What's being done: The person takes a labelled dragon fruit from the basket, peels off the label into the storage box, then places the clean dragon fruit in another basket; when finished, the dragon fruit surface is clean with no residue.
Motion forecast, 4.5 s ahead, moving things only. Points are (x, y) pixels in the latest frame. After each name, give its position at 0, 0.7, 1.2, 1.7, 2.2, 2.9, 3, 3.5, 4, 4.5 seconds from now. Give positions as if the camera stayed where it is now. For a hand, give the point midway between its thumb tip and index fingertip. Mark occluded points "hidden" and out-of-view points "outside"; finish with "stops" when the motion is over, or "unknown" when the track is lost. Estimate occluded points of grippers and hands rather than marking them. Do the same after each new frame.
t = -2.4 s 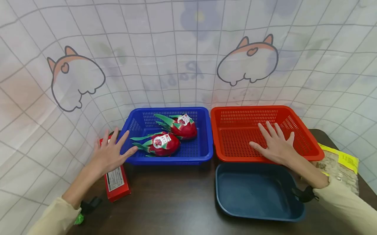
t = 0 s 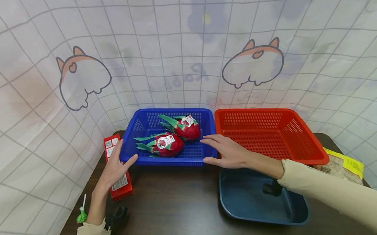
right hand: (202, 150) (173, 139) (159, 132) (153, 129) (156, 135) (155, 138) stops

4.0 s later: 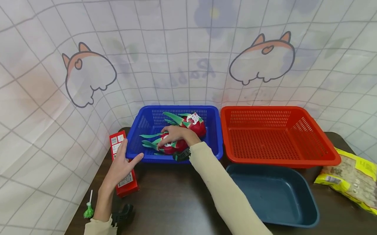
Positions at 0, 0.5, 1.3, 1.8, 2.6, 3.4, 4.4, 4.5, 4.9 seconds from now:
red dragon fruit with green leaves: (173, 144) (173, 144) (169, 138) (169, 136) (173, 134) (178, 155) (187, 174) (188, 175) (193, 183)
white and red fruit label sticker: (170, 143) (170, 144) (167, 136) (167, 134) (173, 133) (179, 152) (189, 172) (191, 173) (196, 182)
right hand: (161, 138) (160, 137) (156, 128) (155, 126) (157, 123) (163, 140) (171, 160) (172, 161) (177, 170)

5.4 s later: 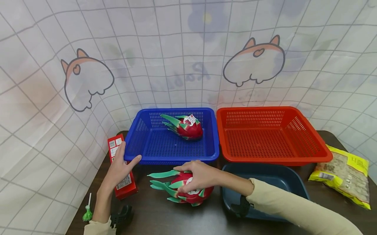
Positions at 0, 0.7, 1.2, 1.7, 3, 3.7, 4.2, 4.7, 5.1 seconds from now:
right hand: (176, 177) (178, 181) (180, 181) (178, 184) (196, 180) stops

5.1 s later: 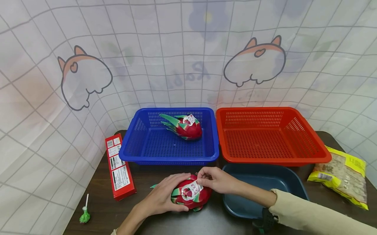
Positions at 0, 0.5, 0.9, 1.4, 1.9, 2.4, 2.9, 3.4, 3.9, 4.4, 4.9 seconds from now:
white and red fruit label sticker: (191, 190) (192, 190) (197, 182) (238, 182) (237, 183) (236, 182) (234, 188) stops
right hand: (197, 179) (197, 180) (204, 172) (242, 175) (239, 176) (235, 176) (233, 181) (235, 184) (236, 186) (239, 186) (248, 182)

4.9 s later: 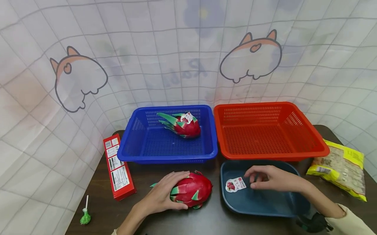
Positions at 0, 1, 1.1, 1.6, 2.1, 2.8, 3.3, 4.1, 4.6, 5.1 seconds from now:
red dragon fruit with green leaves: (191, 190) (191, 190) (191, 190) (192, 190) (193, 190) (206, 177) (235, 157) (272, 118) (278, 120) (271, 123)
right hand: (247, 179) (312, 140) (310, 141) stops

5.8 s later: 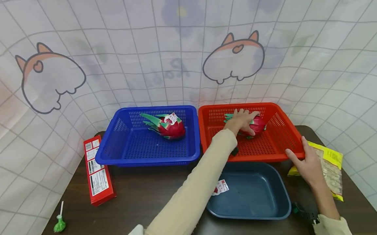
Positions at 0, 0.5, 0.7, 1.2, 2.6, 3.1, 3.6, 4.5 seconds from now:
left hand: (254, 123) (251, 124) (250, 124) (251, 120) (208, 146) (183, 145) unknown
right hand: (291, 142) (291, 142) (290, 142) (290, 142) (266, 139) (234, 142) (212, 135) (167, 120)

